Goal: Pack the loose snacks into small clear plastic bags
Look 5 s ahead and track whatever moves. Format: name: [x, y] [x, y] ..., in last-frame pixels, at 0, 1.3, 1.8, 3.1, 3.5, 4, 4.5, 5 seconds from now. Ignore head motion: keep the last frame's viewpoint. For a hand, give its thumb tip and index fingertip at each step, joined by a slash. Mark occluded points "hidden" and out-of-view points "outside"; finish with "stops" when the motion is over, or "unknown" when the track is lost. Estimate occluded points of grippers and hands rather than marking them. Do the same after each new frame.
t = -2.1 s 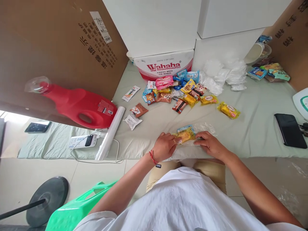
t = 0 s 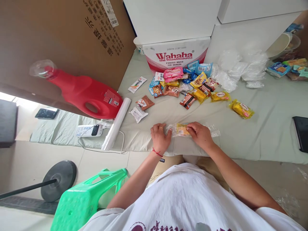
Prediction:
plastic-wrapped bundle of yellow and light blue snacks: [182, 130] [193, 129] [194, 130] [301, 78] [299, 76] stops
clear plastic wrap sheet: [226, 81] [226, 81] [226, 81] [226, 81] [226, 81] [224, 81] [225, 110] [199, 137]
left hand: [169, 129]/[167, 126] [192, 131]/[184, 129] [193, 139]/[194, 142] [164, 134]/[163, 132] [164, 134]/[164, 132] [164, 135]/[165, 133] [176, 135]/[178, 135] [183, 128]/[182, 133]
right hand: [189, 127]/[185, 128] [202, 133]/[204, 132] [202, 136]/[195, 132] [307, 78]/[299, 75] [307, 73]/[305, 70] [231, 89]/[229, 88] [230, 113]/[231, 113] [213, 134]/[216, 135]

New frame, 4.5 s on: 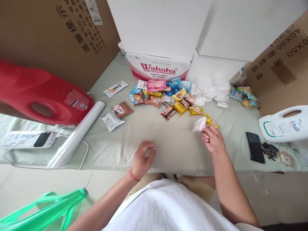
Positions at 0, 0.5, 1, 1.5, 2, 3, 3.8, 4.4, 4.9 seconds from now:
clear plastic wrap sheet: [200, 124] [176, 150] [175, 166] [174, 156] [176, 153] [174, 150] [186, 153] [185, 152] [175, 144]
left hand: [153, 148]/[155, 147] [161, 140]/[160, 145] [172, 146]/[171, 147] [176, 148]/[174, 151] [172, 146]/[169, 149] [171, 144]/[168, 147] [182, 150]/[179, 149] [173, 144]/[171, 145] [153, 132]/[151, 136]
right hand: [203, 128]/[204, 128] [189, 147]/[191, 148] [178, 157]/[179, 157] [177, 150]/[178, 152] [183, 149]/[184, 151] [181, 147]/[182, 145] [191, 149]/[187, 149] [198, 148]/[196, 149] [202, 146]/[203, 147]

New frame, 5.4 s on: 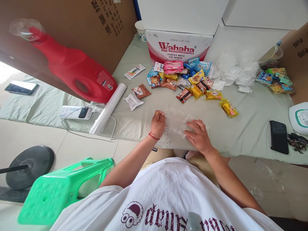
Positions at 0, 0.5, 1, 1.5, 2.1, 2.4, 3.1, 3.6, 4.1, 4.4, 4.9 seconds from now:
clear plastic wrap sheet: [179, 123] [183, 132] [186, 132] [196, 135] [188, 124] [189, 124] [191, 124] [198, 128] stops
yellow snack packet with black stripe: [197, 77] [197, 77] [197, 77] [197, 77] [197, 77] [197, 77] [197, 77] [197, 77] [195, 79] [208, 91] [197, 123]
left hand: [165, 113]/[163, 116] [163, 110]/[161, 112] [176, 123]/[166, 117] [173, 118]/[167, 120] [162, 110]/[159, 112] [168, 107]/[169, 107] [184, 116]/[185, 109] [178, 115]/[179, 105] stops
right hand: [186, 134]/[182, 132] [209, 128]/[209, 130] [210, 126]/[210, 128] [225, 127]/[227, 126] [208, 108]/[207, 111] [207, 107]/[207, 111] [200, 123]/[200, 115] [225, 121]/[224, 119] [198, 79]/[197, 71] [208, 95]/[208, 89] [200, 131]/[197, 122]

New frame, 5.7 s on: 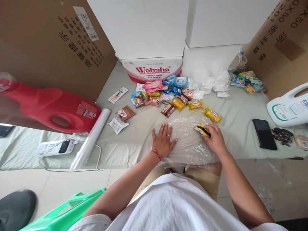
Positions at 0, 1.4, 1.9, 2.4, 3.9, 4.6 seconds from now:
clear plastic wrap sheet: [192, 142] [192, 142] [192, 142] [192, 142] [180, 138] [180, 137]
yellow snack packet with black stripe: [203, 131] [176, 138] stops
dark blue snack packet: [177, 90] [176, 90] [181, 134] [182, 137] stops
left hand: [176, 139]/[172, 127] [167, 137]/[164, 125] unknown
right hand: [202, 133]/[203, 128] [172, 93]/[177, 86] [180, 140]/[178, 131] [186, 149]/[184, 137] [187, 134]/[185, 136] [187, 129]/[187, 132]

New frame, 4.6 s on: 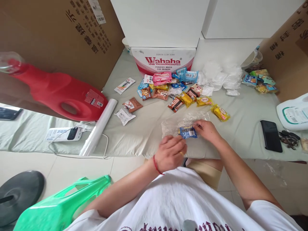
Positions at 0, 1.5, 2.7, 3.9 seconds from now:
clear plastic wrap sheet: [187, 133] [186, 134] [177, 131] [189, 135]
left hand: [180, 150]/[187, 149] [183, 132]/[183, 131] [161, 117]/[164, 117] [190, 135]/[181, 124]
right hand: [194, 125]/[194, 128] [190, 137]/[182, 131] [190, 138]/[182, 131] [196, 142]/[197, 140]

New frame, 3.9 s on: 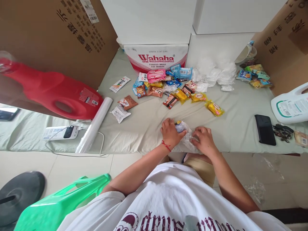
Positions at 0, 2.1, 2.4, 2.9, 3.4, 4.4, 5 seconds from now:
clear plastic wrap sheet: [185, 132] [263, 86] stops
yellow snack packet with black stripe: [179, 124] [263, 86] stops
clear plastic wrap sheet: [202, 87] [202, 87] [202, 87] [202, 87] [200, 85] [167, 128] [166, 127]
left hand: [185, 132]/[176, 121] [147, 131]/[145, 132] [147, 131]/[146, 136] [149, 128]/[151, 128] [136, 154]/[127, 164] [160, 128]/[159, 130] [165, 132]/[165, 133]

